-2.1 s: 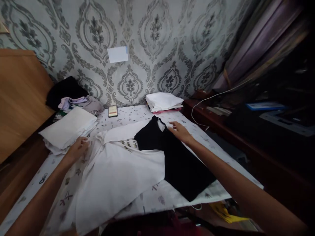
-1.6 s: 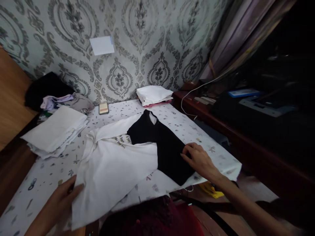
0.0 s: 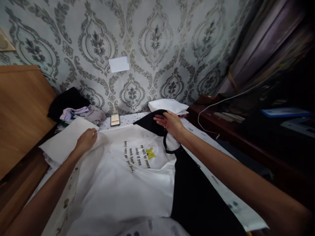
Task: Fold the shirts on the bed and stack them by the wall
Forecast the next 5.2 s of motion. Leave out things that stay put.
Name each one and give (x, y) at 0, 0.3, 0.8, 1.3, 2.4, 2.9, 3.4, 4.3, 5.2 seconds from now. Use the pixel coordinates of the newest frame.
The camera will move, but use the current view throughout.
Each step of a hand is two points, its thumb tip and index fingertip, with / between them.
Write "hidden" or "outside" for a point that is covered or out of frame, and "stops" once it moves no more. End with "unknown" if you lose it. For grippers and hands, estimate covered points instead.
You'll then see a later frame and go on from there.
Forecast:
white T-shirt with black sleeves: (140, 177) (138, 162) (138, 163) (142, 168) (146, 175) (145, 173) (142, 172) (138, 166) (135, 172)
left hand: (96, 133)/(97, 135) (99, 121)/(101, 120) (111, 127)/(113, 126) (161, 127)/(165, 127) (171, 151)/(171, 143) (207, 233)/(209, 206) (122, 165)/(122, 155) (121, 157)/(121, 147) outside
right hand: (161, 113)/(162, 113) (152, 104)/(150, 103) (151, 118)/(148, 113) (183, 148)/(185, 149) (219, 196)/(214, 199) outside (195, 181)/(195, 183) (122, 197)/(115, 187) (175, 197)/(175, 196)

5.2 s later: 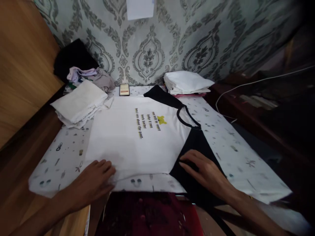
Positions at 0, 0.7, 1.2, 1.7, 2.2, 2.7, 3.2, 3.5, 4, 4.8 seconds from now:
left hand: (111, 181)/(113, 177) (92, 183)/(86, 188) (108, 123)/(106, 127) (114, 99)/(114, 99) (111, 96)/(113, 98) (106, 104)/(108, 104) (109, 112)/(108, 111) (100, 107)/(103, 105) (99, 125)/(101, 125) (96, 110)/(95, 111)
right hand: (182, 161)/(180, 161) (199, 185)/(195, 183) (172, 111)/(169, 111) (155, 83)/(156, 82) (159, 85)/(158, 84) (182, 93)/(180, 96) (187, 120)/(182, 117) (189, 119)/(184, 116) (192, 127)/(186, 126) (173, 107)/(174, 102)

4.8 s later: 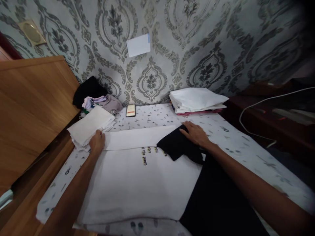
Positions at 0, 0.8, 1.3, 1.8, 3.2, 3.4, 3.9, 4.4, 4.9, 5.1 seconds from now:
white T-shirt with black sleeves: (152, 172) (149, 177) (145, 173) (141, 174) (158, 170) (159, 170) (159, 170) (159, 170) (156, 180) (153, 184)
left hand: (103, 134)/(102, 134) (101, 135)/(100, 135) (113, 142)/(115, 136) unknown
right hand: (181, 129)/(182, 123) (112, 151)/(109, 141) (109, 130)/(112, 137) (122, 150)/(118, 150) (204, 129)/(198, 126) (201, 128)/(194, 127) (195, 129)/(188, 127) (198, 127)/(193, 125) (203, 139)/(198, 137) (196, 163)/(191, 150)

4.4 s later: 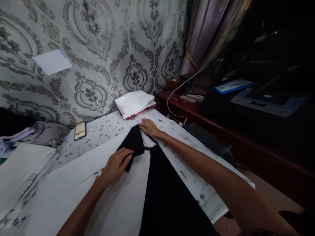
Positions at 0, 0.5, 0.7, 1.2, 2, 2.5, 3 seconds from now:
white T-shirt with black sleeves: (112, 191) (106, 208) (105, 214) (104, 216) (100, 209) (103, 221) (96, 205)
left hand: (131, 154)/(134, 155) (123, 174)/(123, 171) (127, 170)/(124, 166) (109, 180)/(115, 179) (105, 171)/(106, 168) (122, 185)/(123, 165) (143, 196)/(146, 176)
right hand: (140, 127)/(138, 126) (140, 139)/(138, 138) (140, 165)/(135, 153) (150, 164)/(142, 167) (148, 174)/(143, 169) (202, 213)/(195, 202) outside

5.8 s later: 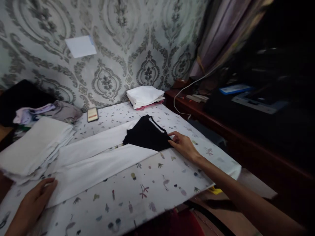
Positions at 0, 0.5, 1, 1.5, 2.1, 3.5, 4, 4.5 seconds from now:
left hand: (57, 182)/(54, 182) (53, 185)/(51, 184) (40, 195)/(42, 192) (43, 206)/(40, 215) (59, 171)/(55, 176) unknown
right hand: (168, 140)/(167, 137) (165, 141)/(166, 137) (164, 142)/(166, 138) (166, 141)/(166, 137) (149, 127)/(149, 125) (150, 130)/(150, 130) (150, 130)/(153, 130) (147, 130)/(153, 131)

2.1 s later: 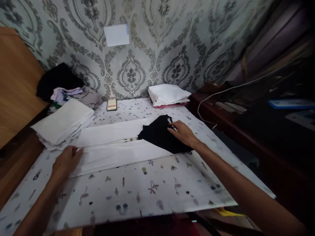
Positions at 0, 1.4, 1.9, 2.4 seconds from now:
right hand: (168, 128)/(168, 125) (169, 131)/(169, 130) (168, 131)/(172, 132) (165, 130)/(171, 132)

